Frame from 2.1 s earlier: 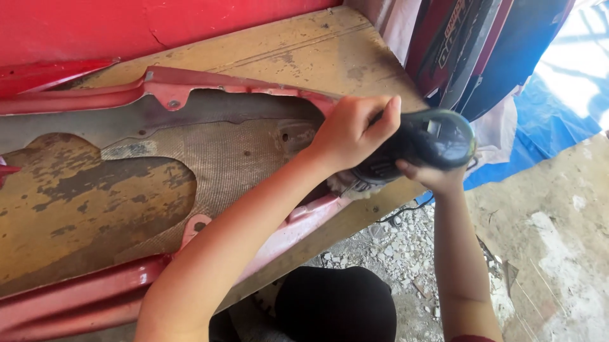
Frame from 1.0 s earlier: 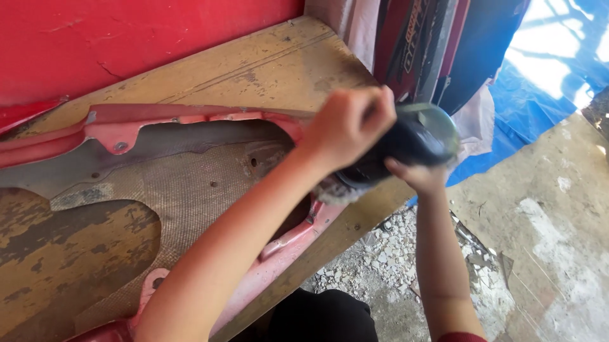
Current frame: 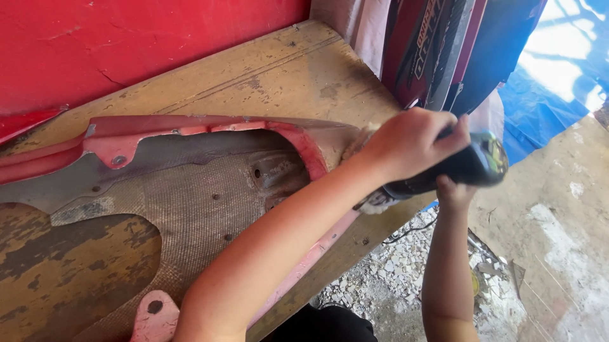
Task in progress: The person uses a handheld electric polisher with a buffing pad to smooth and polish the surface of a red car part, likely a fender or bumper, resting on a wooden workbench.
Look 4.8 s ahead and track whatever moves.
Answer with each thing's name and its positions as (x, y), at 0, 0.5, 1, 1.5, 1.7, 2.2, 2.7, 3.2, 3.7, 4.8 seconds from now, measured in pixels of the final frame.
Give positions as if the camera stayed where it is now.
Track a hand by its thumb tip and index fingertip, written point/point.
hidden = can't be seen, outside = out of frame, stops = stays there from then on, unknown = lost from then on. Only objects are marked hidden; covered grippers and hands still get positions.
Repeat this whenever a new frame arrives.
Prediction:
black electric polisher with buffing pad: (440, 166) (440, 159) (426, 123) (400, 121) (388, 117) (341, 121) (326, 93) (346, 144) (366, 190) (356, 259)
left hand: (468, 124)/(445, 141) (459, 111)/(438, 133) (436, 68)/(423, 102) (377, 58)/(367, 94) (363, 57)/(354, 93) (292, 63)/(310, 88) (273, 26)/(296, 55) (305, 88)/(318, 109) (333, 136)/(328, 162) (338, 259)/(324, 254)
right hand: (443, 178)/(463, 142) (438, 172)/(459, 133) (431, 133)/(454, 92) (398, 139)/(420, 87) (388, 137)/(415, 85) (334, 144)/(341, 93) (317, 105)/(330, 67) (342, 164)/(353, 115) (362, 208)/(372, 160) (348, 255)/(371, 209)

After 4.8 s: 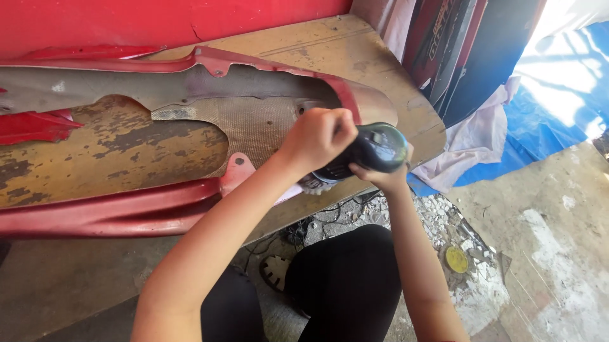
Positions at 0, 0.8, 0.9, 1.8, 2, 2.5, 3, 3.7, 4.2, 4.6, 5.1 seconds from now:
black electric polisher with buffing pad: (362, 154) (361, 181) (356, 174) (328, 190) (334, 187) (322, 197) (309, 199) (300, 199) (290, 189) (300, 193) (294, 196)
left hand: (354, 119)/(343, 128) (349, 153)/(338, 160) (338, 142)/(329, 151) (297, 167)/(294, 173) (306, 167)/(301, 171) (292, 180)/(284, 188) (265, 185)/(263, 190) (253, 179)/(250, 191) (228, 171)/(227, 190) (252, 173)/(253, 182) (242, 168)/(249, 176)
right hand: (354, 167)/(376, 136) (353, 192)/(367, 158) (349, 186)/(365, 150) (319, 208)/(333, 166) (324, 205)/(341, 168) (316, 215)/(333, 176) (305, 211)/(324, 180) (294, 217)/(306, 177) (309, 167)/(315, 161) (296, 209)/(314, 167) (288, 213)/(307, 169)

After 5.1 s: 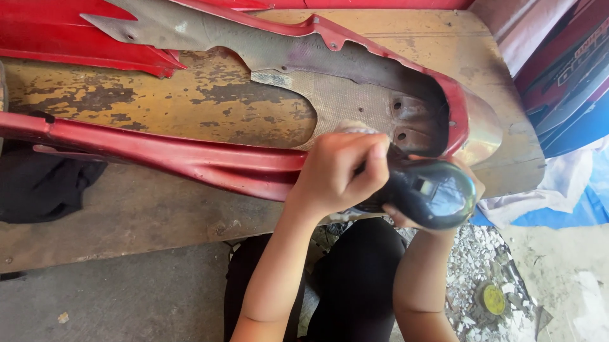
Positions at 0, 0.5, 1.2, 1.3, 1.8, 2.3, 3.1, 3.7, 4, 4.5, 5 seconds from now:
black electric polisher with buffing pad: (409, 188) (338, 131) (308, 136) (304, 143) (281, 154) (275, 155) (295, 171) (290, 174) (273, 172) (287, 173) (295, 170)
left hand: (383, 147)/(377, 156) (266, 97)/(284, 119) (222, 132)/(255, 135) (216, 147)/(255, 163) (194, 157)/(230, 171) (192, 159)/(224, 174) (239, 173)/(244, 191) (218, 175)/(238, 191) (199, 179)/(221, 189) (219, 181)/(240, 194) (241, 174)/(252, 188)
right hand: (386, 202)/(415, 163) (337, 154)/(355, 105) (300, 160)/(314, 100) (297, 169)/(310, 110) (287, 150)/(283, 123) (291, 138)/(283, 121) (317, 159)/(312, 140) (316, 163)/(309, 144) (297, 159)/(291, 140) (311, 157)/(310, 142) (313, 157)/(319, 141)

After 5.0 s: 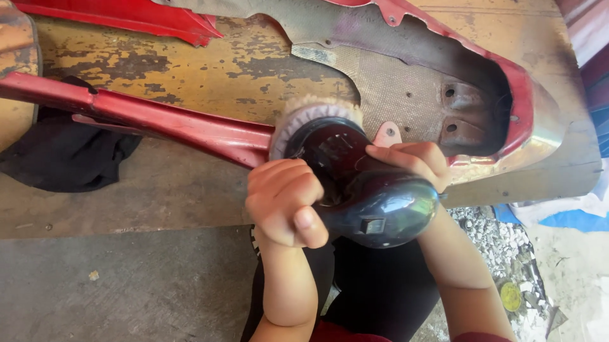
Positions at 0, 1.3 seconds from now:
black electric polisher with buffing pad: (354, 182) (334, 186)
left hand: (311, 199)/(305, 202) (271, 197)/(281, 204)
right hand: (364, 162)/(376, 147) (357, 163)/(363, 149)

